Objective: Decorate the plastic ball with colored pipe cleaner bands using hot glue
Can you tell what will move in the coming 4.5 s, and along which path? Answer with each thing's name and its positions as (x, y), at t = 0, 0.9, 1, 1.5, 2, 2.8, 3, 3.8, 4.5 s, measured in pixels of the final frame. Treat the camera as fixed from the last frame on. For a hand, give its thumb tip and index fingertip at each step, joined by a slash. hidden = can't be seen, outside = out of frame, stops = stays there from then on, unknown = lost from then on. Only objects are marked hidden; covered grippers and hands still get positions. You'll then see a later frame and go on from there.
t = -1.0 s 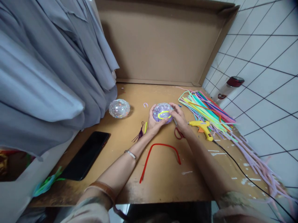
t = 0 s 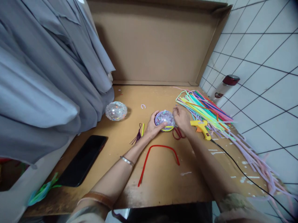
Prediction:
clear plastic ball with purple and yellow bands: (165, 120) (163, 119) (163, 122) (165, 125) (163, 125) (168, 125) stops
red pipe cleaner: (157, 146) (157, 146) (157, 146) (164, 122) (164, 118) (168, 117) stops
left hand: (167, 123)/(159, 111) (159, 119)/(160, 112) (159, 121)/(161, 113) (157, 120)/(164, 119) (161, 120)/(162, 118) (165, 126)/(163, 121) (163, 125)/(162, 122) (157, 121)/(158, 124) (158, 122)/(158, 124)
right hand: (176, 109)/(173, 110) (165, 130)/(161, 128) (162, 145)/(160, 142) (174, 129)/(172, 131) (171, 119)/(169, 120) (178, 120)/(174, 120) stops

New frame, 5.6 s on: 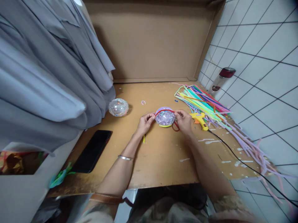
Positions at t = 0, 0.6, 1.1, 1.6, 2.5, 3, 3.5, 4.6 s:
red pipe cleaner: (164, 110) (164, 108) (165, 108) (165, 107) (164, 106) (163, 99) (152, 105) (142, 109)
left hand: (155, 116)/(155, 119) (156, 117)/(154, 119) (157, 118)/(154, 119) (157, 118)/(154, 120) (154, 117)/(154, 118) (157, 113)/(154, 115) (165, 119)/(165, 117) (159, 115)/(157, 117)
right hand: (175, 113)/(174, 113) (175, 114)/(174, 115) (175, 115)/(173, 115) (173, 114)/(174, 115) (175, 115)/(174, 116) (175, 112)/(176, 113) (165, 117)/(167, 118) (163, 114)/(162, 122)

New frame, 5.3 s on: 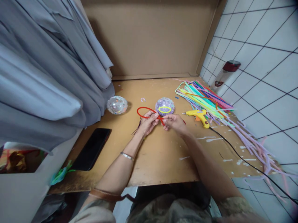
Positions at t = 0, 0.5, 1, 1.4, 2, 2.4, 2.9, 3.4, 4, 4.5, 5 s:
red pipe cleaner: (140, 108) (146, 103) (150, 95) (144, 88) (140, 76) (140, 75) (133, 78) (134, 78) (143, 92) (154, 93) (138, 102)
left hand: (159, 115)/(156, 115) (162, 118)/(158, 118) (165, 111)/(162, 110) (164, 104)/(161, 102) (160, 99)/(161, 95) (161, 99)/(159, 102) (161, 96)/(159, 102) (162, 96)/(159, 101) (151, 90)/(148, 96) (142, 91)/(141, 92) (162, 101)/(164, 101)
right hand: (160, 121)/(162, 121) (161, 120)/(165, 122) (162, 110)/(164, 113) (163, 102)/(161, 102) (158, 100)/(162, 108) (161, 105)/(162, 112) (163, 105)/(160, 111) (161, 105)/(159, 108) (166, 104)/(167, 107) (174, 98)/(173, 101) (166, 104)/(165, 109)

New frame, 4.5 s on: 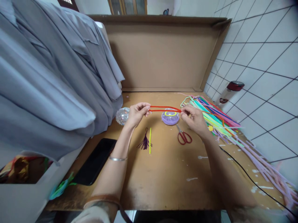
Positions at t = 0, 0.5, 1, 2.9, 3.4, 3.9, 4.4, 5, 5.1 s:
clear plastic ball with purple and yellow bands: (170, 116) (170, 116) (170, 116) (170, 118) (172, 130) stops
red pipe cleaner: (163, 108) (147, 116) (161, 133) (184, 92) (171, 108) (168, 122) (169, 122) stops
left hand: (152, 106)/(150, 107) (171, 117)/(172, 117) (174, 113)/(172, 121) (171, 106)/(166, 105) (174, 135)/(167, 119) (173, 135)/(164, 123) (156, 125)/(158, 121) (157, 125)/(159, 128) (156, 125)/(158, 128)
right hand: (182, 114)/(181, 117) (174, 120)/(173, 124) (175, 112)/(172, 112) (206, 97)/(202, 103) (188, 111)/(187, 114) (182, 125)/(183, 126) (183, 124)/(184, 125) stops

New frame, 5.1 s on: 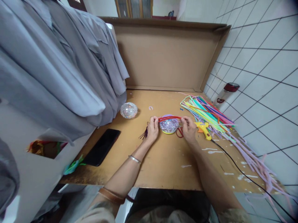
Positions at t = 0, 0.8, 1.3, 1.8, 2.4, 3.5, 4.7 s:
left hand: (157, 119)/(158, 121) (159, 121)/(159, 124) (160, 122)/(161, 124) (160, 125)/(161, 127) (161, 125)/(162, 123) (158, 125)/(160, 126) (160, 125)/(161, 127)
right hand: (182, 118)/(180, 119) (180, 120)/(179, 121) (180, 120)/(180, 121) (179, 121)/(178, 123) (179, 122)/(177, 123) (179, 122)/(176, 123) (178, 117)/(174, 117)

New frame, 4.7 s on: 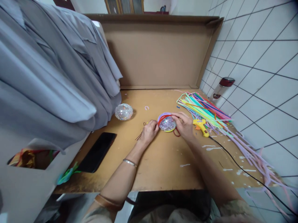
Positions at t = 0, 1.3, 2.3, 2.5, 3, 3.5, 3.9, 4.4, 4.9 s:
red pipe cleaner: (164, 116) (166, 117) (166, 117) (166, 116) (167, 116) (170, 107) (168, 109) (165, 113) (166, 115)
left hand: (157, 125)/(158, 127) (155, 122)/(156, 124) (155, 124)/(156, 126) (156, 124)/(157, 125) (157, 124)/(158, 126) (157, 124)/(158, 127) (156, 124)/(157, 127) (156, 124)/(155, 122) (156, 123)/(153, 114)
right hand: (173, 116)/(170, 116) (177, 117)/(176, 119) (177, 120)/(173, 121) (177, 120)/(172, 121) (177, 120)/(173, 121) (176, 121)/(174, 123) (176, 121)/(173, 122) (177, 121)/(173, 122) (179, 120)/(177, 120)

